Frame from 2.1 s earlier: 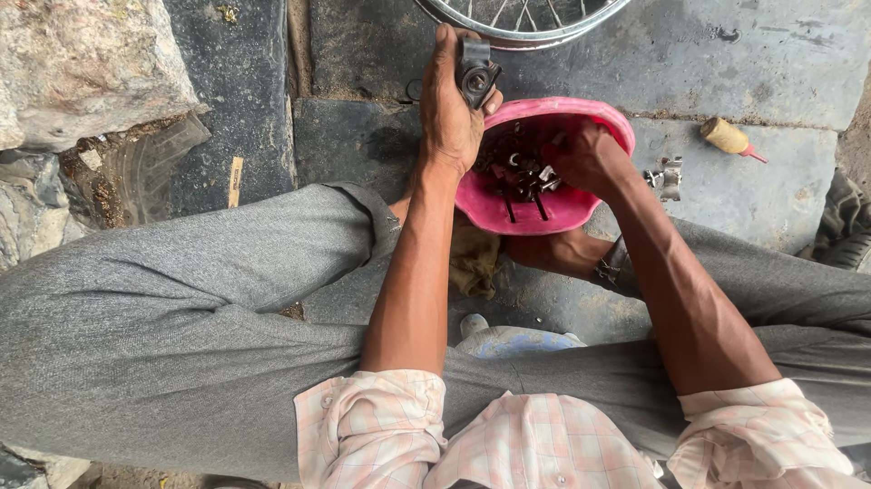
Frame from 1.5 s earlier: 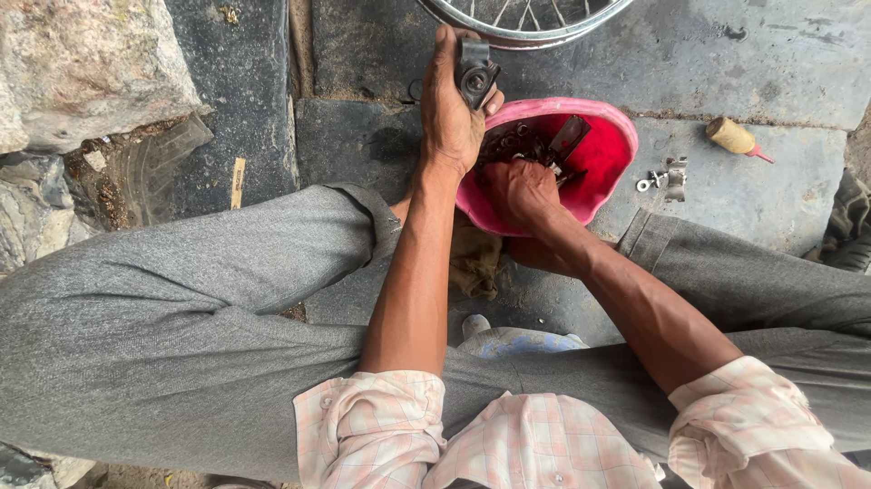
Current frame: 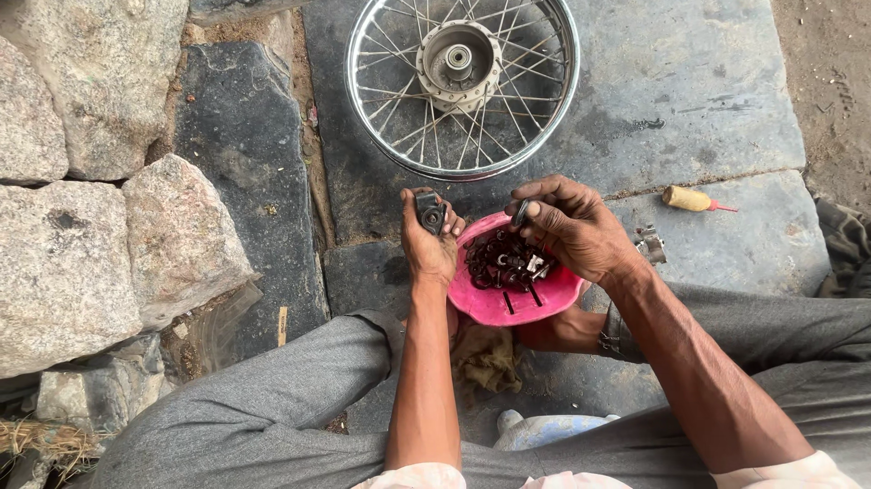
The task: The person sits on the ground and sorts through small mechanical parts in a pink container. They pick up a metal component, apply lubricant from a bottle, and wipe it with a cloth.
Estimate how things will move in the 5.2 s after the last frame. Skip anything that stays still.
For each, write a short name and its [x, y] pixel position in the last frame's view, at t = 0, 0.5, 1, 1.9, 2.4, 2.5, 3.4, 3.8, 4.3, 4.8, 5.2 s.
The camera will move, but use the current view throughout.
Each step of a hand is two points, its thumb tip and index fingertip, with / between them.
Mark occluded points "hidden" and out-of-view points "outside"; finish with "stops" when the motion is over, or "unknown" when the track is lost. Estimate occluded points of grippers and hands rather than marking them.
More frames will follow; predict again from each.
black rubber seal ring: [521, 213] [509, 200] [513, 193] [518, 202] [522, 208] [520, 210] [566, 251] hidden hidden hidden hidden
right hand: [533, 208]/[521, 195] [522, 213]/[510, 180] [537, 195]/[519, 175] [536, 199]/[533, 185] [546, 202]/[538, 193] [544, 205]/[536, 188] [576, 250]/[561, 250] [545, 256]/[526, 252] [522, 262]/[524, 251] [515, 251]/[522, 235] [522, 259]/[529, 256]

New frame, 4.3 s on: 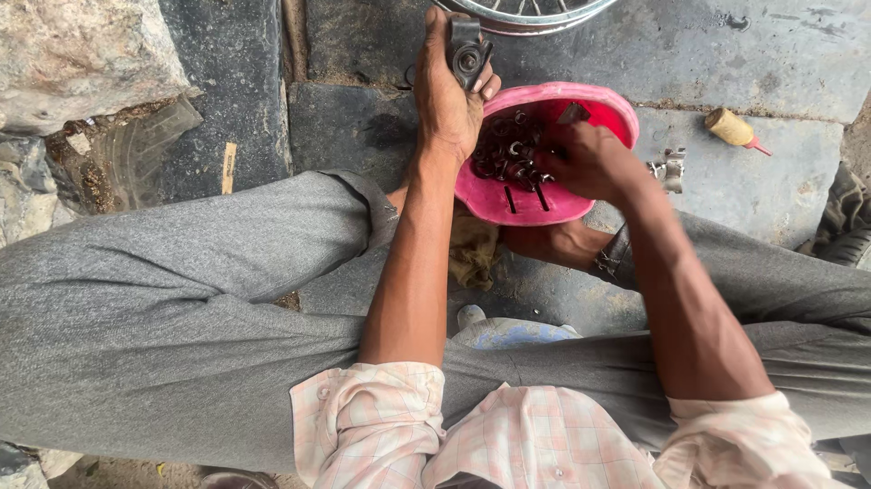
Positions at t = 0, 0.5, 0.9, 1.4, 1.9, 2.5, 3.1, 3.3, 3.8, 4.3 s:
black metal bracket with round hole: [465, 53] [470, 53] [470, 52] [467, 53] [467, 53] [495, 81] hidden hidden hidden hidden
dark threaded bolt: hidden hidden hidden hidden hidden hidden [621, 119] [609, 116] [617, 100] [626, 80]
round dark metal nut: hidden hidden hidden hidden hidden hidden [619, 148] [610, 145] [603, 118] [596, 84]
left hand: [426, 10]/[467, 32] [428, 5]/[466, 31] [430, 8]/[467, 33] [428, 14]/[465, 26] outside/[455, 39] [476, 44]/[494, 72] [515, 104]/[520, 129] [499, 98]/[487, 89] [506, 125]/[504, 98] [587, 82]/[602, 66]
right hand: [534, 152]/[537, 140] [526, 138]/[538, 121] [541, 148]/[545, 147] [562, 130]/[564, 121] [511, 161]/[509, 124] [538, 145]/[528, 135] [615, 134]/[608, 121] [611, 128]/[603, 124] [611, 97]/[593, 98] [625, 97]/[618, 76]

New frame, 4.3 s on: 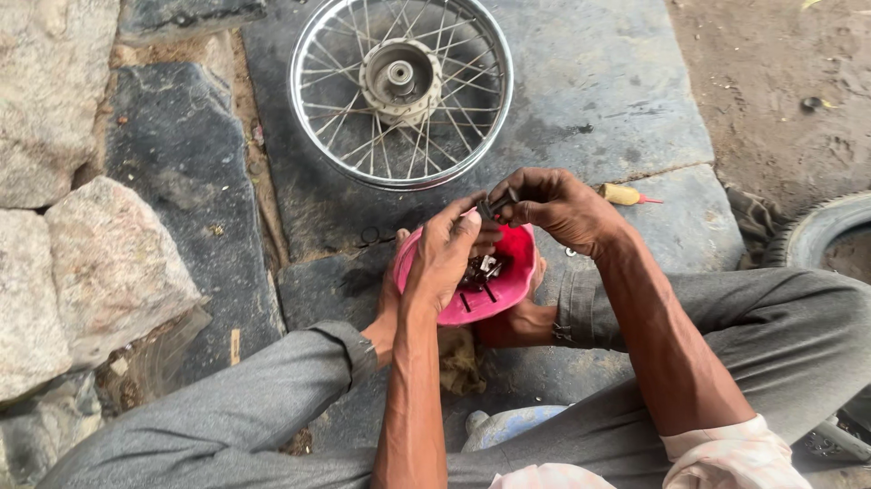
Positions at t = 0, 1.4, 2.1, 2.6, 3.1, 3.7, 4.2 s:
dark threaded bolt: [502, 202] [477, 217] hidden hidden hidden hidden [473, 220]
round dark metal nut: [485, 211] [454, 214] [489, 223] [467, 203] [453, 203] [453, 207] [462, 206]
left hand: [477, 212]/[487, 197] [464, 227]/[460, 200] [481, 233]/[496, 196] [490, 207]/[462, 188] [457, 202]/[464, 179] [460, 202]/[470, 187] [454, 207]/[475, 193]
right hand: [507, 213]/[496, 202] [505, 196]/[491, 238] [494, 242]/[476, 260] [483, 223]/[484, 227] [481, 223]/[473, 242] stops

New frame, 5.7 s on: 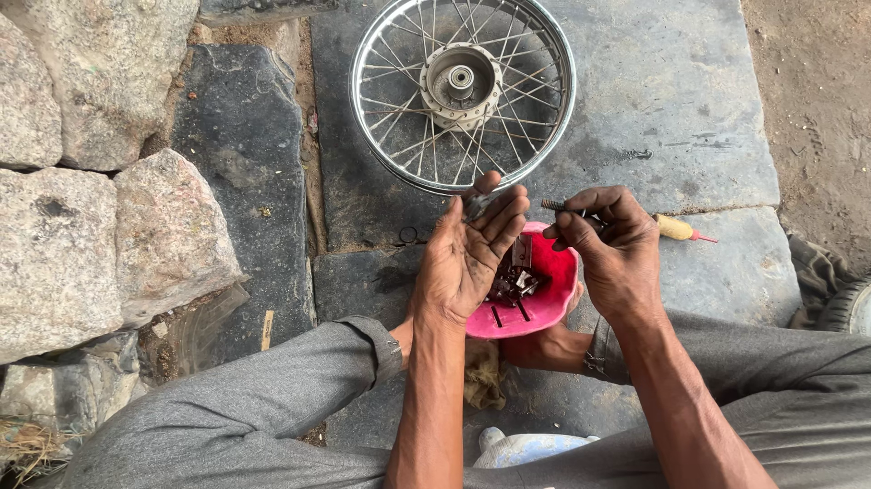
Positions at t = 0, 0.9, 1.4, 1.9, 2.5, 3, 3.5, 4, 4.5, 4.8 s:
dark threaded bolt: [562, 208] [562, 200] [570, 201] [563, 203] [511, 210] [517, 218] [524, 210] [522, 202] [513, 201] [514, 202]
round dark metal nut: [472, 205] [482, 204] [479, 200] [476, 197] [495, 229] [506, 249] hidden hidden hidden hidden
yellow oil bottle with red nozzle: [674, 228] [674, 228] [674, 228] [674, 228] [674, 228] [666, 232] [714, 114] [619, 218] [585, 234] [589, 235]
left hand: [452, 198]/[493, 180] [458, 204]/[492, 193] [468, 242]/[505, 248] [471, 196]/[491, 177] [504, 218]/[507, 211] [500, 223]/[515, 216] [519, 215]/[522, 218] [510, 207]/[512, 203] [503, 205]/[506, 206] [503, 207]/[506, 204]
right hand: [563, 217]/[571, 206] [577, 221]/[600, 182] [581, 221]/[604, 183] [570, 225]/[586, 199] [533, 232]/[525, 212] [681, 212]/[676, 233] [695, 126]/[719, 129] [606, 235]/[645, 209] [581, 252]/[603, 226] [583, 252]/[604, 228]

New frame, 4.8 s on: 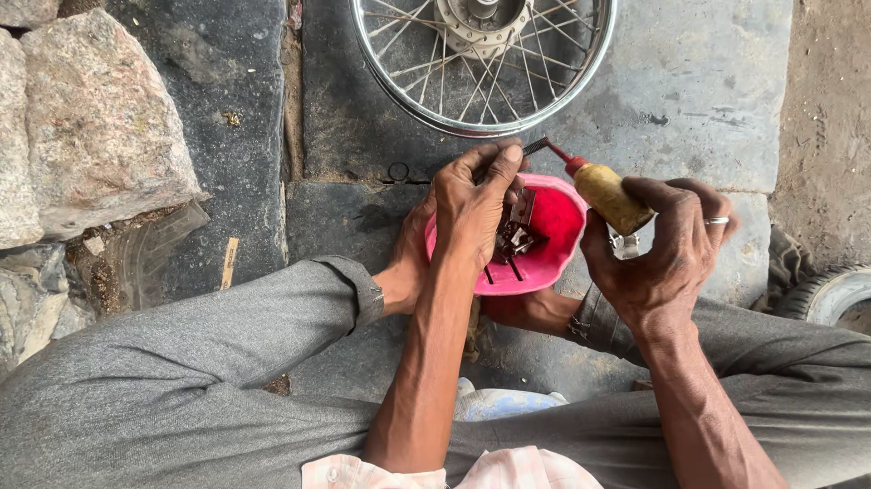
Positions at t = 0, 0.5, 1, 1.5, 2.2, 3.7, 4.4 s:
yellow oil bottle with red nozzle: [611, 197] [613, 194] [615, 199] [612, 201] [636, 196] [619, 201] [617, 204]
left hand: [518, 151]/[520, 149] [522, 154]/[522, 150] [519, 155]/[521, 149] [518, 155]/[520, 149] [530, 164]/[522, 144] [532, 172]/[529, 147] [524, 164]/[520, 146]
right hand: [599, 215]/[632, 191] [599, 213]/[635, 191] [600, 216]/[634, 194] [596, 220]/[630, 196] [621, 217]/[658, 194] [607, 223]/[638, 199] [606, 224]/[639, 198]

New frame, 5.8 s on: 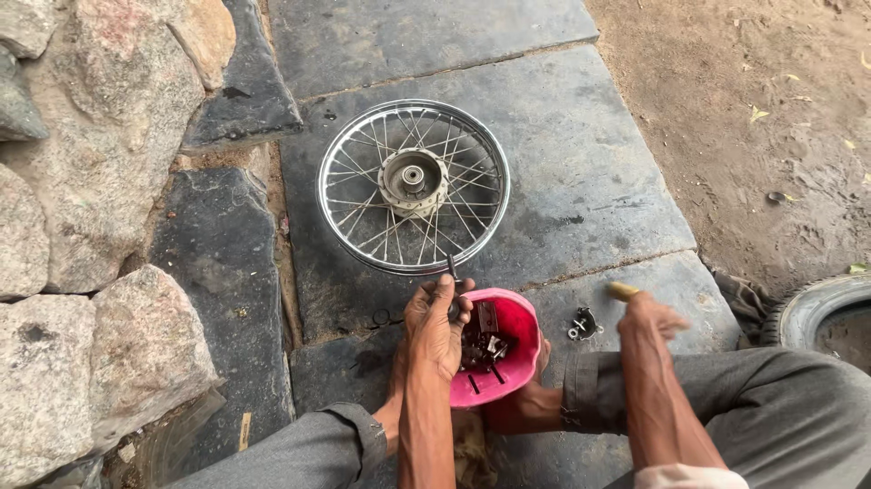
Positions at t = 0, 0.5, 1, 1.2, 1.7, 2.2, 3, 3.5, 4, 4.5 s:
dark threaded bolt: [450, 269] [465, 272] [495, 285] [541, 260] [525, 267] [501, 282] [501, 283] [505, 282] [504, 288] [506, 291]
round dark metal nut: [456, 310] [465, 313] [492, 324] [477, 310] [455, 284] [475, 277] [481, 278] stops
left hand: [447, 279]/[446, 282] [460, 283]/[460, 286] [488, 292]/[489, 291] [467, 294]/[483, 286] [441, 281]/[459, 277] [464, 288]/[468, 267] [476, 290]/[478, 267] [481, 291]/[478, 269] stops
right hand: [643, 296]/[667, 313] [621, 222]/[631, 213] [504, 288]/[495, 285] [542, 267]/[541, 265] [535, 278]/[529, 260] [516, 299]/[522, 275] [513, 295]/[519, 277] [521, 280]/[531, 302] [524, 277]/[525, 305] [522, 280]/[527, 311]

